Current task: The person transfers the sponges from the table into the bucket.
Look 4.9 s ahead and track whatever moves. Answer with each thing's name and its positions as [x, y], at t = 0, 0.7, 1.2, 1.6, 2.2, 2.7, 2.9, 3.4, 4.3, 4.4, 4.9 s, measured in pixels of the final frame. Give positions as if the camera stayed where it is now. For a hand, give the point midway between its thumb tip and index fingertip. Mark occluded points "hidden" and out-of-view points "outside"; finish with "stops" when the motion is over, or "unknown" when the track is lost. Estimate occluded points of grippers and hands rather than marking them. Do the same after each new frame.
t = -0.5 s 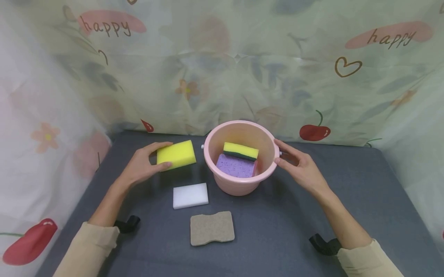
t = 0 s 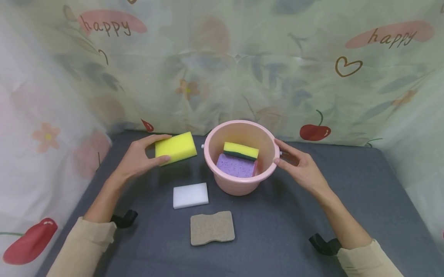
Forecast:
yellow sponge with green backing: [176, 148] [181, 143] [192, 141] [206, 141] [223, 143] [234, 148] [236, 151] [238, 155] [237, 164] stops
left hand: [173, 147] [178, 142] [190, 140] [203, 139] [219, 141] [230, 147] [232, 149] [233, 152] [231, 151] [228, 150] [214, 147]

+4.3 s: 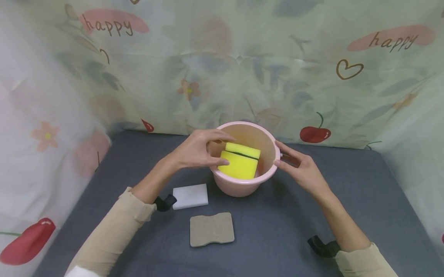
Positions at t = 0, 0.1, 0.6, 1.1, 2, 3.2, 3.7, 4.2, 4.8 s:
left hand: [231, 152] [229, 151] [214, 148] [201, 151] [189, 162] [189, 186] [191, 192] stops

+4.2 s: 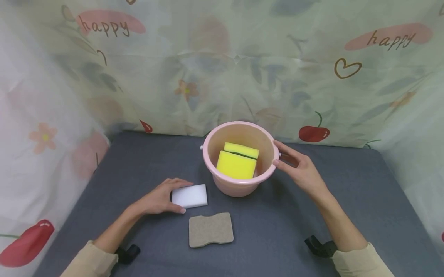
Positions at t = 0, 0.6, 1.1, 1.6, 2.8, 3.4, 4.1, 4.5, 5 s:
white rectangular sponge: [189, 196] [189, 196] [185, 187] [179, 166] [185, 147] [201, 143] [218, 137] [230, 137] [240, 139]
left hand: [191, 195] [191, 194] [188, 184] [180, 166] [183, 149] [198, 145] [214, 138] [226, 138] [236, 140]

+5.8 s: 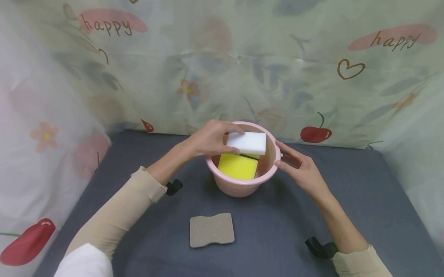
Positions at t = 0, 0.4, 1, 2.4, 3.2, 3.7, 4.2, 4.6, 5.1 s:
left hand: [242, 144] [241, 144] [233, 143] [205, 182] [211, 213] [214, 226] [214, 228] [216, 222] [220, 220]

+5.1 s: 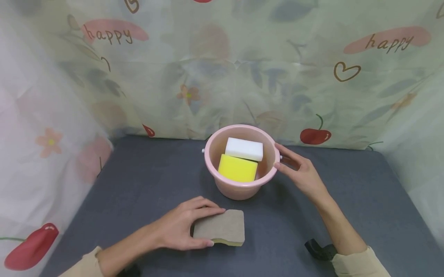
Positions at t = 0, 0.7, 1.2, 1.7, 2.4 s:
grey-brown contoured sponge: [219, 228] [222, 211] [224, 181] [228, 162] [239, 153]
left hand: [220, 223] [222, 208] [221, 180] [226, 162] [236, 155]

